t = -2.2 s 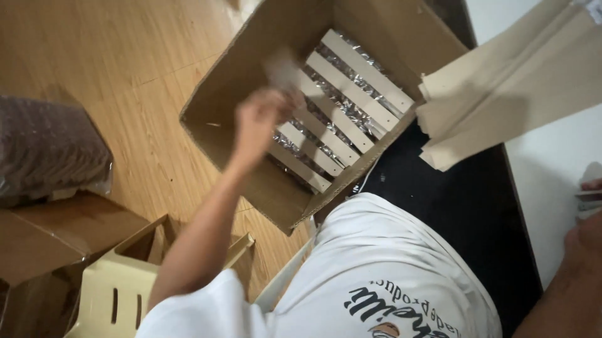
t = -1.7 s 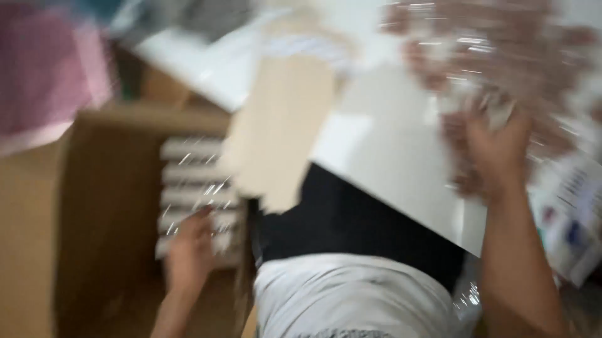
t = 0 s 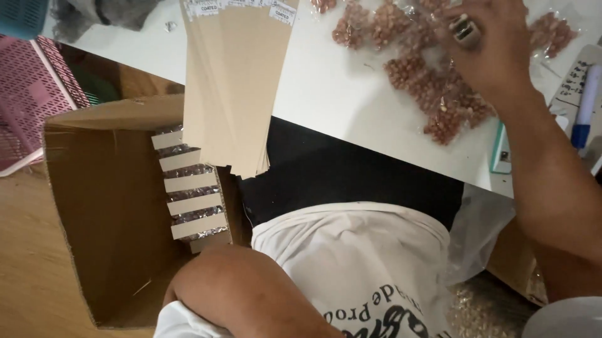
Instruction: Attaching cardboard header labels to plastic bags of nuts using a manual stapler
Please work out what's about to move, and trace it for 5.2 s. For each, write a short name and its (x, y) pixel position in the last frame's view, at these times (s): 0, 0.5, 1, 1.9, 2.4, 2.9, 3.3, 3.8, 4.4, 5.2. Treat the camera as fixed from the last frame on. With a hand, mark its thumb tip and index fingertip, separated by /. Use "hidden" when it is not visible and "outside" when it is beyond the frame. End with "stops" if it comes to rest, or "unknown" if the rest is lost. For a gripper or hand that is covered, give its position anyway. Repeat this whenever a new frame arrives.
beige stapler: (465, 31) (499, 36) (496, 71) outside (347, 123) (350, 115) (371, 67) (412, 53) (355, 56) (394, 12)
labeled cardboard strip: (230, 80) (230, 80) (230, 80) (230, 80) (227, 59) (212, 4) outside outside outside outside
small bag of nuts: hidden hidden hidden hidden (340, 81) (340, 79) (346, 102) (369, 55) (320, 105) (325, 80)
right hand: (436, 31)/(445, 16) (472, 38)/(479, 20) (484, 78)/(493, 52) (374, 0)/outside (361, 109)/(353, 108) (354, 104)/(354, 99) (343, 85)/(350, 72) (381, 65)/(391, 50) (329, 69)/(345, 52) (349, 22)/outside

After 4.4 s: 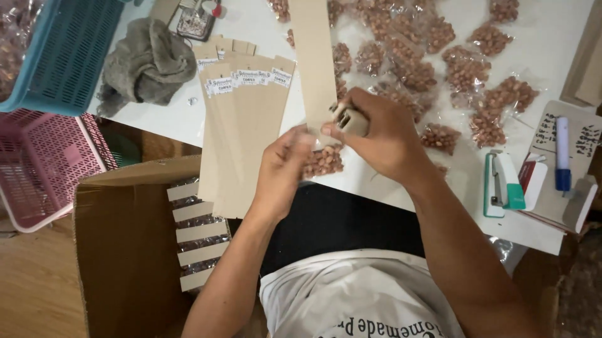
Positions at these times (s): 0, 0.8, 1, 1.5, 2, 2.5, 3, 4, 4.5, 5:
beige stapler: (350, 120) (378, 90) (382, 54) (352, 89) (390, 85) (349, 59) (342, 51) (342, 87) (353, 203) (346, 108)
labeled cardboard strip: (313, 61) (315, 55) (324, 49) (332, 48) (295, 56) (299, 45) (218, 39) (304, 48) (254, 70) (313, 57)
small bag of nuts: (322, 161) (325, 142) (330, 134) (334, 138) (319, 140) (319, 129) (293, 143) (325, 161) (309, 163) (332, 171)
small bag of nuts: hidden hidden hidden hidden (376, 106) (319, 124) (292, 135) (325, 155) (306, 154) (332, 163)
small bag of nuts: hidden hidden hidden hidden hidden hidden hidden (404, 148) (348, 171) (332, 147)
left hand: (296, 126)/(321, 129) (319, 115)/(325, 118) (322, 113)/(326, 119) (328, 134)/(321, 111) (301, 119)/(313, 118) (307, 114)/(309, 135) (273, 124)/(272, 123) (315, 140)/(325, 152) (275, 121)/(271, 119) (320, 126)/(330, 129)
right hand: (328, 131)/(341, 117) (342, 99)/(353, 81) (371, 47)/(351, 55) (356, 60)/(347, 85) (358, 109)/(363, 103) (331, 49)/(337, 64) (325, 53)/(346, 55) (328, 74)/(317, 86) (348, 193)/(354, 190) (327, 117)/(342, 102)

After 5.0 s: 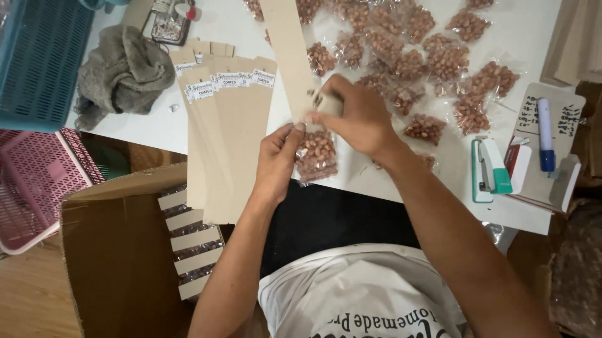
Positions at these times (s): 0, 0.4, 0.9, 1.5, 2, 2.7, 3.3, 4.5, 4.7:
beige stapler: (327, 105) (350, 83) (405, 94) (355, 68) (388, 76) (351, 56) (407, 31) (384, 14) (342, 55)
labeled cardboard strip: (290, 56) (317, 66) (290, 66) (312, 65) (312, 64) (314, 68) (294, 69) (280, 74) (293, 69)
small bag of nuts: (318, 170) (323, 175) (332, 174) (335, 176) (340, 172) (338, 177) (339, 178) (344, 174) (344, 175)
small bag of nuts: (316, 146) (326, 158) (321, 142) hidden hidden hidden hidden hidden hidden
left hand: (302, 126)/(313, 128) (318, 144)/(320, 159) (302, 118)/(299, 114) (312, 119)/(321, 134) (317, 113)/(327, 123) (315, 108)/(324, 122) (301, 101)/(311, 97) (283, 95)/(279, 91) (277, 87)/(304, 84)
right hand: (309, 116)/(323, 100) (345, 60)/(310, 86) (392, 105)/(402, 94) (333, 75)/(342, 82) (367, 77)/(374, 72) (330, 63)/(339, 80) (386, 27)/(408, 18) (365, 30)/(368, 11) (322, 77)/(337, 75)

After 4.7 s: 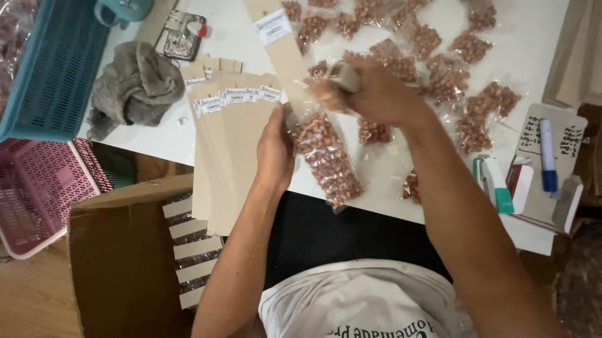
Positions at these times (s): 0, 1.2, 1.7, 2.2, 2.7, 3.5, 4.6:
beige stapler: (344, 77) (348, 61) (323, 38) (341, 10) (302, 36) (365, 134) (284, 3)
labeled cardboard strip: (296, 89) (301, 97) (313, 97) (288, 113) (300, 106) (100, 291) hidden
small bag of nuts: (344, 192) (350, 200) (353, 196) (347, 195) (344, 195) (209, 277) hidden
left hand: (281, 106)/(307, 103) (279, 100)/(305, 95) (304, 99)/(297, 129) (266, 98)/(256, 97) (276, 83)/(282, 109) (6, 306)/(36, 289) (272, 132)/(250, 106)
right hand: (325, 98)/(339, 95) (333, 95)/(333, 79) (309, 6)/(301, 53) (327, 20)/(331, 15) (282, 49)/(289, 48) (352, 120)/(358, 121) (277, 18)/outside

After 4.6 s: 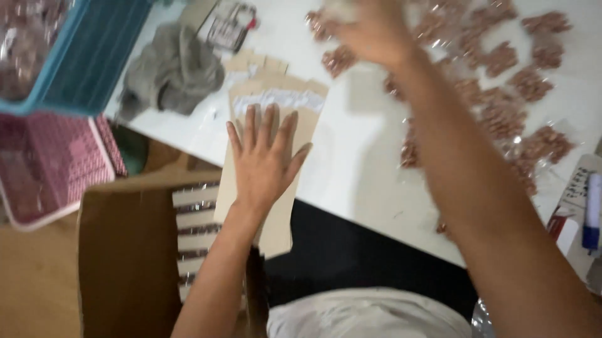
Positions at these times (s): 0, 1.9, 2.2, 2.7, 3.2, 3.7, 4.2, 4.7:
beige stapler: (340, 11) hidden (513, 138) (580, 200) (427, 253) (422, 284) (429, 217) (460, 180)
labeled cardboard strip: hidden (276, 152) (270, 152) (278, 150) (327, 209) (307, 189) (401, 132) (393, 130)
small stack of labeled cardboard strips: (265, 169) (265, 169) (271, 157) (276, 164) (324, 217) (333, 235) stops
small bag of nuts: hidden (456, 225) (456, 225) (456, 225) (461, 216) (439, 233) (381, 225) (387, 212)
left hand: (306, 147)/(289, 117) (320, 178)/(280, 135) (267, 206)/(244, 176) (293, 229)/(260, 191) (329, 288)/(298, 254) (291, 283)/(290, 281) (370, 194)/(373, 218) (389, 192)/(397, 183)

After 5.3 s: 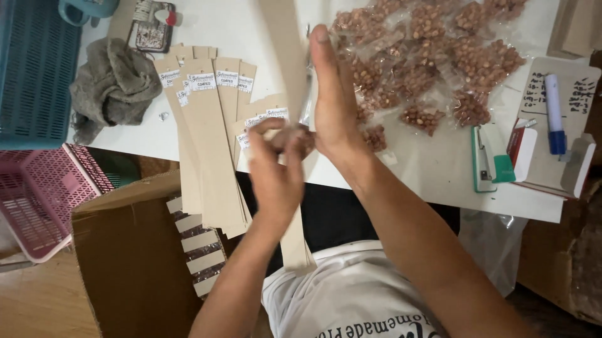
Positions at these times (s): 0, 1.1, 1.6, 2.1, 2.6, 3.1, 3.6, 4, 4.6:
beige stapler: (313, 80) (327, 67) (301, 31) (305, 153) (319, 40) (380, 35) (311, 56) (304, 49) (323, 60)
labeled cardboard strip: (285, 58) (265, 48) (261, 42) (253, 38) (281, 24) (258, 35) (267, 46) (279, 43) (278, 50)
small bag of nuts: (297, 143) (308, 135) (309, 128) (288, 132) (311, 135) (310, 144) (312, 142) (316, 144) (315, 153)
small bag of nuts: hidden hidden hidden (284, 108) (308, 119) (303, 122) hidden hidden hidden
left hand: (295, 134)/(280, 126) (287, 103)/(293, 128) (288, 109)/(297, 122) (252, 81)/(285, 86) (295, 109)/(310, 113) (281, 106)/(279, 99) (285, 97)/(292, 122) (303, 111)/(296, 139) (272, 93)/(290, 105)
right hand: (320, 38)/(310, 34) (302, 76)/(316, 82) (296, 33)/(310, 53) (286, 123)/(297, 126) (307, 12)/(298, 33) (376, 45)/(381, 37) (292, 71)/(301, 62) (293, 26)/(304, 72) (301, 78)/(314, 80)

